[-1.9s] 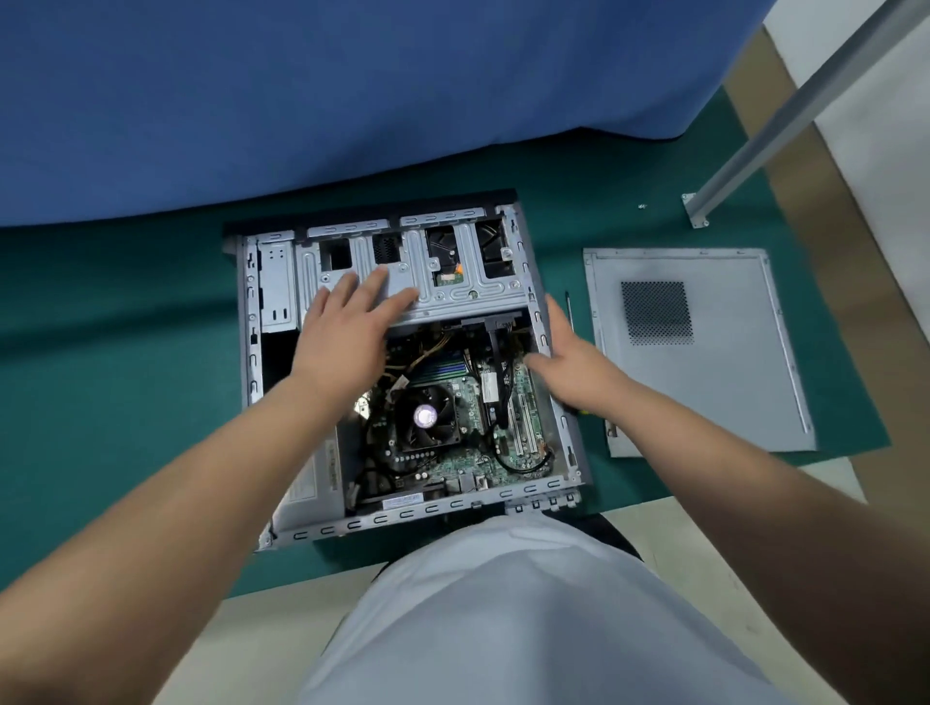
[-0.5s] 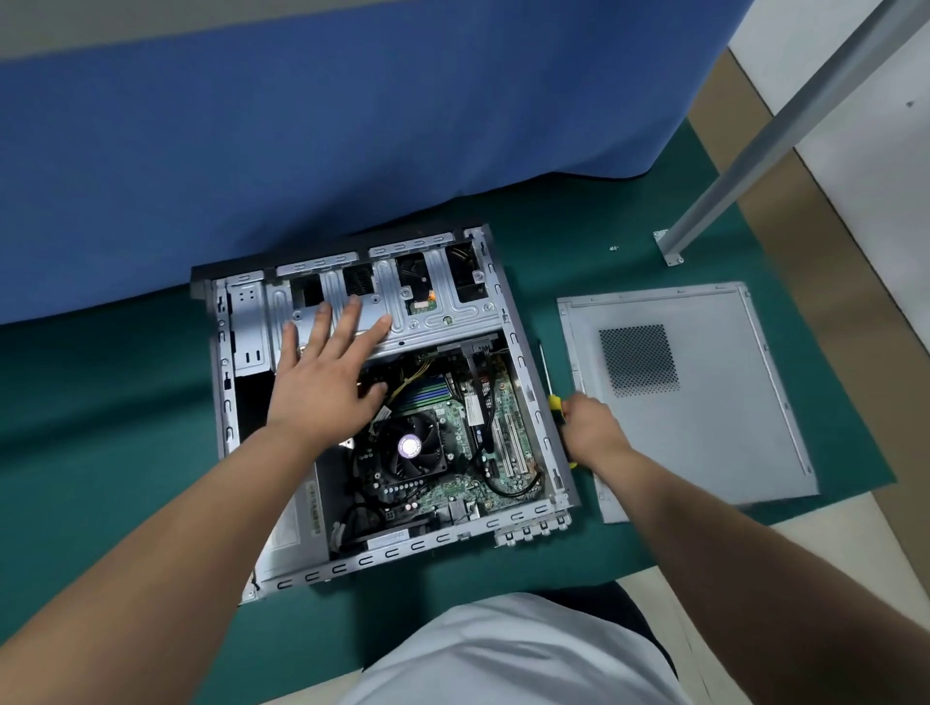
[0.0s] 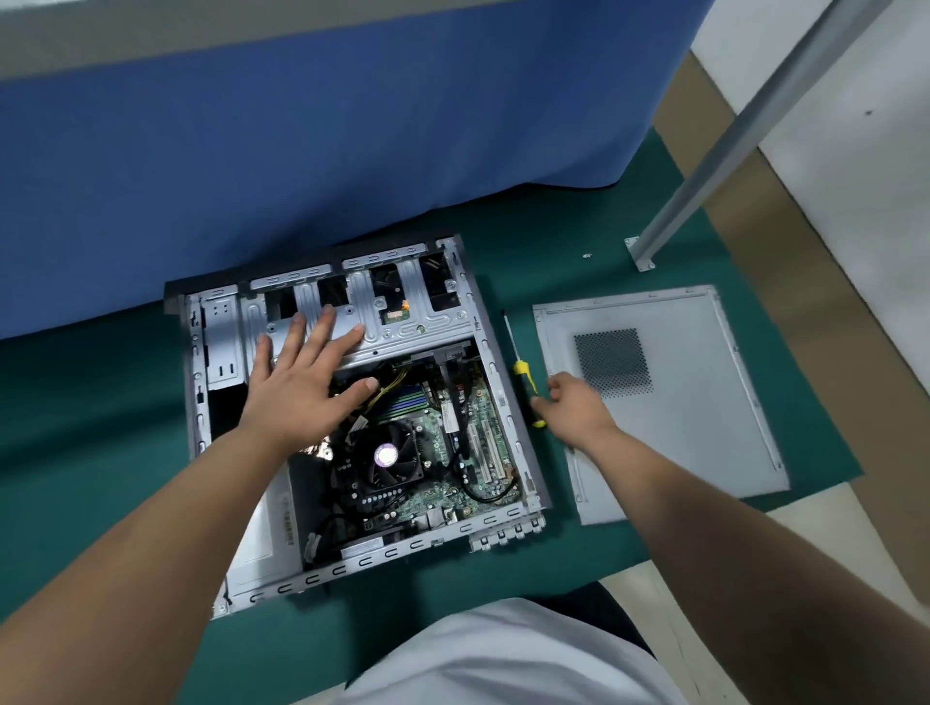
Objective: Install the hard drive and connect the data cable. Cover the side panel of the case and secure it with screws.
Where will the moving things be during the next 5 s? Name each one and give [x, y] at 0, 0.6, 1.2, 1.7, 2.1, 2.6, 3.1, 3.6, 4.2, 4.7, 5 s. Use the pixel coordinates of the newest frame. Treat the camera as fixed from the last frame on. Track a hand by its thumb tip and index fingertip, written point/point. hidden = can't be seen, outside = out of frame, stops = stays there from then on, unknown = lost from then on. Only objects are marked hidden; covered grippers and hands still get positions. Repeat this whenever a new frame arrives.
gray vented case side panel: [658, 400] [658, 400] [657, 399] [709, 389] [698, 407] [569, 397] [410, 405] [356, 424] [356, 427] [354, 424] [351, 416]
left hand: [372, 377]/[359, 325] [630, 424]/[609, 401] [612, 450]/[570, 429] [693, 425]/[660, 392] [799, 321]/[690, 299] [548, 373]/[579, 325] [225, 362]/[252, 380] [182, 407]/[178, 440] [207, 411]/[177, 414] [261, 417]/[216, 373] [264, 409]/[221, 367]
right hand: [535, 396]/[549, 383] [706, 431]/[712, 415] [737, 411]/[766, 417] [803, 379]/[782, 378] [724, 376]/[682, 400] [589, 404]/[592, 394] [547, 360]/[546, 357] [493, 367]/[493, 361] [470, 373]/[486, 338] [423, 393]/[446, 333] [422, 386]/[446, 328]

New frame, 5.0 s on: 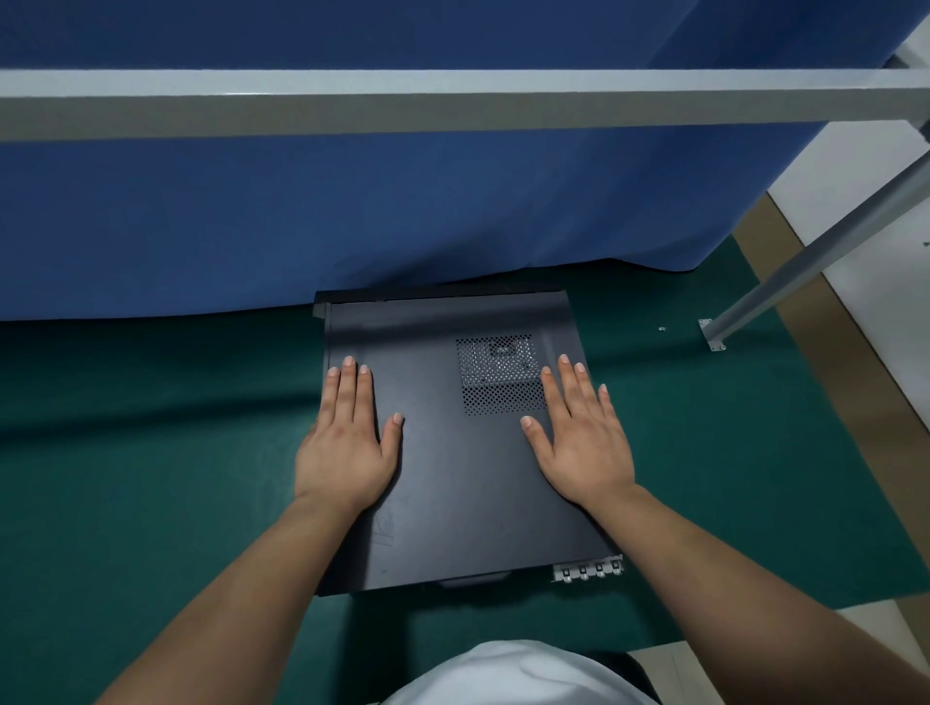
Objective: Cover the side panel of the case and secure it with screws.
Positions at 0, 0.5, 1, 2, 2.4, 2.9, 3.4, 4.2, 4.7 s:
left hand: [394, 410]/[360, 368] [394, 410]/[361, 366] [401, 527]/[361, 480] [385, 577]/[315, 506] [398, 463]/[342, 419] [400, 438]/[363, 407] [394, 441]/[363, 408] [574, 322]/[568, 302] [570, 321]/[567, 304]
right hand: [531, 415]/[553, 368] [530, 415]/[552, 368] [574, 540]/[585, 484] [589, 552]/[595, 494] [536, 463]/[567, 404] [530, 437]/[562, 394] [539, 434]/[564, 391] [664, 369]/[666, 358] [672, 334]/[665, 329]

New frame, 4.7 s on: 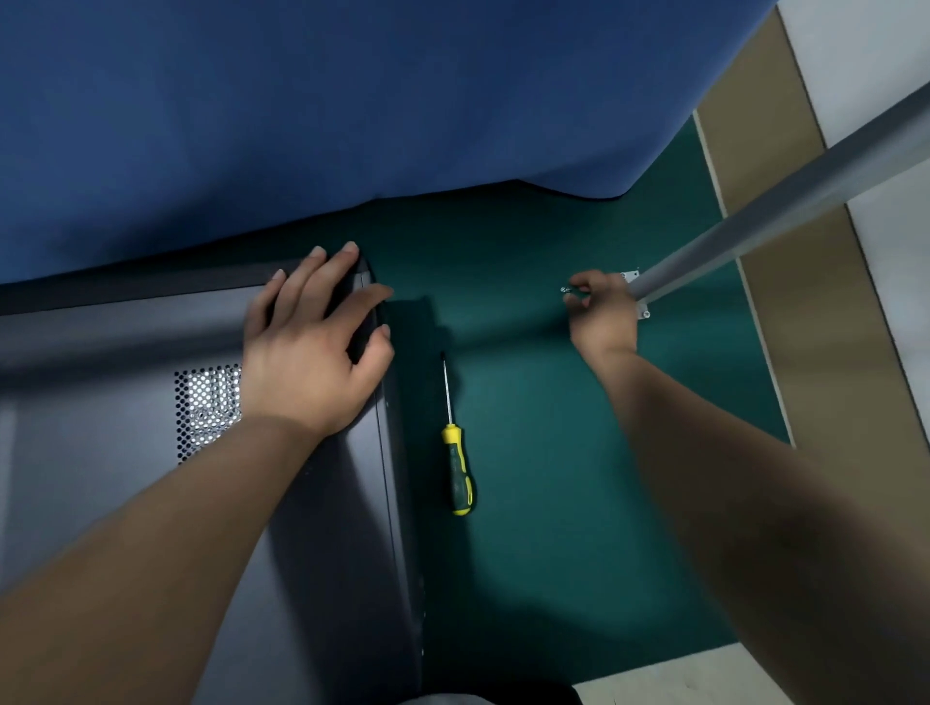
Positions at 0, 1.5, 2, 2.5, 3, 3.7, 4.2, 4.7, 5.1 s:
yellow and green screwdriver: [452, 435] [452, 435] [452, 435] [452, 437] [472, 422] [299, 591] [272, 629] outside outside
small silver screw: [564, 289] [371, 466] [367, 450] [350, 426] [311, 403] [232, 435] [219, 449] [241, 494] [356, 572]
left hand: [371, 327]/[376, 292] [331, 537]/[347, 523] [326, 486]/[328, 488] [316, 459]/[317, 460] [270, 442]/[266, 439] [194, 507]/[190, 486] [176, 524]/[173, 514] [194, 585]/[192, 586] [315, 691]/[337, 680]
right hand: [578, 298]/[572, 289] [339, 530]/[369, 514] [388, 494]/[381, 466] [460, 490]/[474, 475] [466, 472]/[469, 477] [369, 618]/[332, 611] [352, 647]/[293, 663] outside outside

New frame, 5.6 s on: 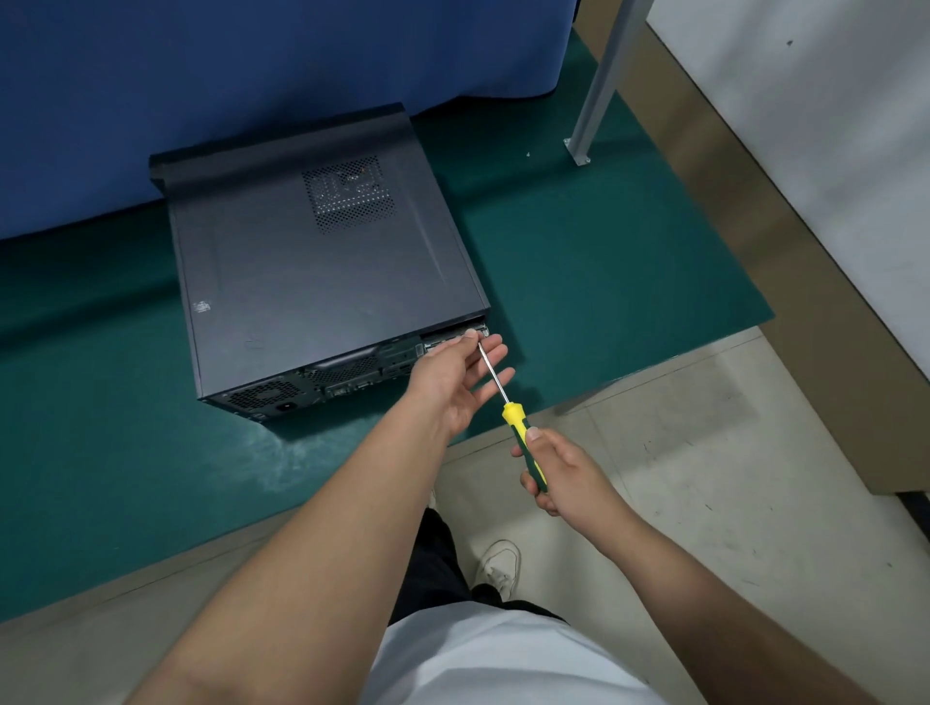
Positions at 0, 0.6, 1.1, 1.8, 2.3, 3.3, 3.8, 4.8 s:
yellow and green screwdriver: [513, 413] [507, 397] [508, 392] [508, 393] [497, 397] [506, 391] [502, 389] [539, 240]
small silver screw: [477, 336] [472, 321] [470, 315] [471, 316] [471, 318] [471, 317] [471, 316] hidden
left hand: [476, 337]/[484, 341] [474, 324]/[481, 328] [484, 358]/[496, 348] [506, 349]/[495, 357] [510, 367]/[488, 373] [490, 341]/[476, 330] [485, 340]/[472, 329] [439, 168]/[439, 166]
right hand: [528, 428]/[513, 453] [521, 413]/[506, 436] [522, 407]/[503, 431] [510, 403]/[502, 422] [490, 423]/[494, 427] [525, 401]/[500, 419] [504, 396]/[503, 413] [507, 233]/[514, 254]

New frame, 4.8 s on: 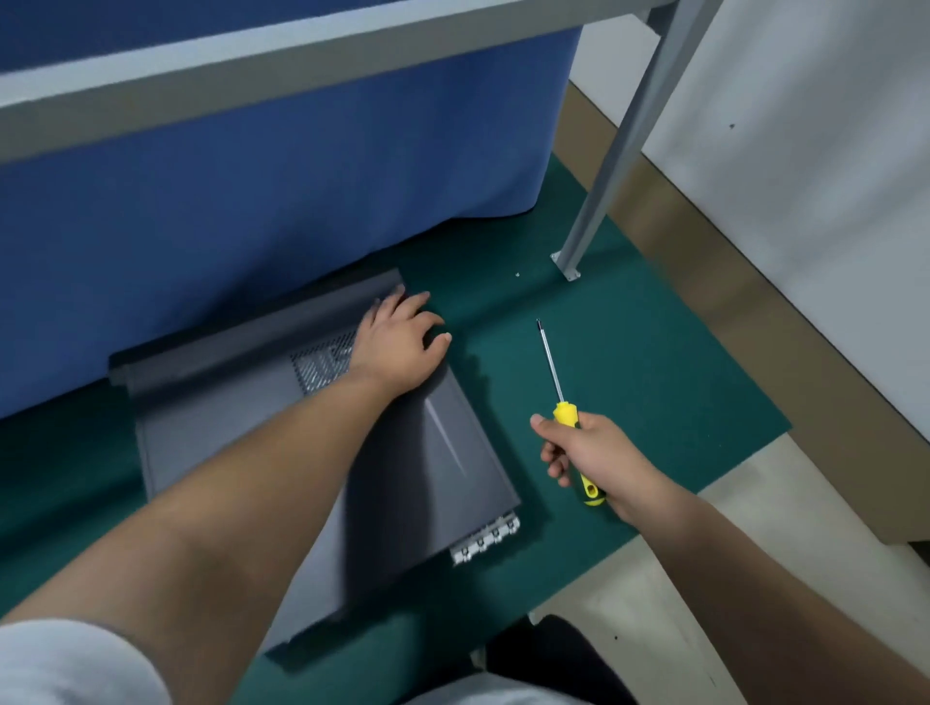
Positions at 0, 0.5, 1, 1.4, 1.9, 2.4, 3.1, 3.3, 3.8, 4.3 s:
yellow and green screwdriver: [565, 414] [543, 293] [528, 267] [523, 282] [518, 338] [438, 494] [399, 569] [373, 607] [360, 673] [348, 695]
small silver screw: [517, 275] [517, 275] [517, 275] [511, 288] [475, 355] [382, 519] [343, 602] [285, 571] [263, 585] [244, 617]
left hand: [442, 331]/[439, 321] [422, 294]/[426, 304] [420, 294]/[424, 302] [421, 291]/[425, 303] [437, 336]/[442, 324] [375, 532]/[383, 518] [334, 603]/[329, 604] [288, 578]/[290, 570] [261, 600]/[265, 589] [256, 615]/[261, 613]
right hand: [531, 414]/[544, 439] [529, 301]/[530, 310] [517, 274]/[522, 277] [513, 287]/[513, 294] [483, 357]/[479, 349] [377, 524]/[392, 521] [351, 587]/[353, 593] [359, 636]/[370, 622] [349, 689]/[355, 656] outside/[346, 675]

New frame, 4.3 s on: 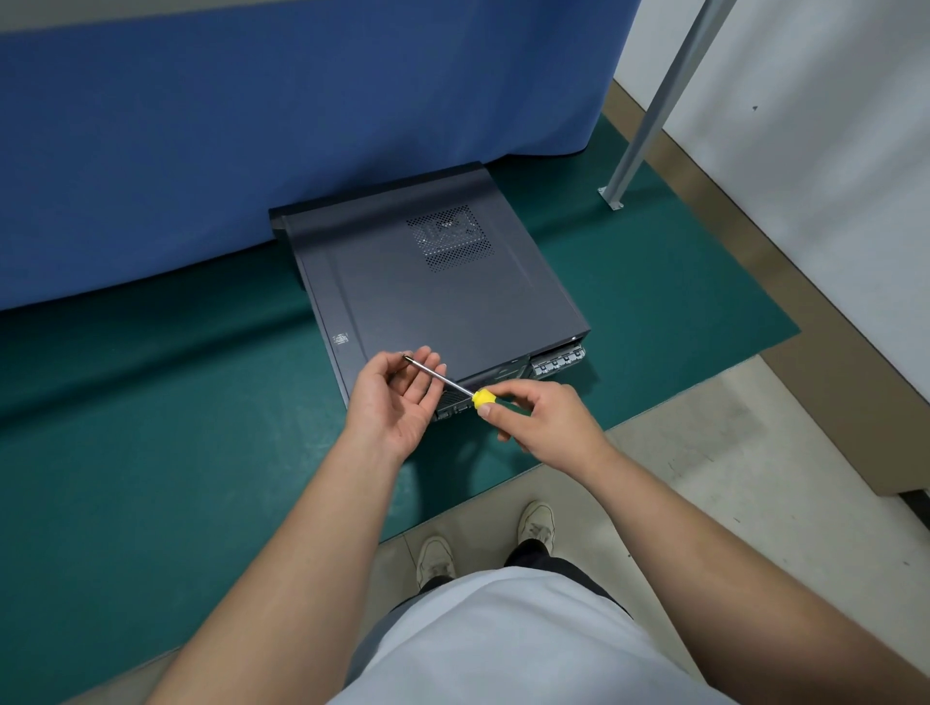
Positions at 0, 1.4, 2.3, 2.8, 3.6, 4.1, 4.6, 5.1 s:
yellow and green screwdriver: [484, 400] [482, 482] [466, 474] stops
small silver screw: [404, 358] [435, 408] [434, 404] stops
left hand: [410, 360]/[415, 356] [394, 431]/[394, 382] [393, 450]/[394, 382] [397, 449]/[394, 380] [396, 449]/[395, 379] [397, 450]/[396, 380] [400, 448]/[396, 378] [436, 431]/[445, 423]
right hand: [479, 403]/[479, 395] [482, 477]/[482, 500] [464, 471]/[461, 493] [454, 468]/[455, 478] [459, 460]/[449, 483] [446, 467]/[455, 484] [454, 469]/[460, 491] [465, 467]/[458, 489]

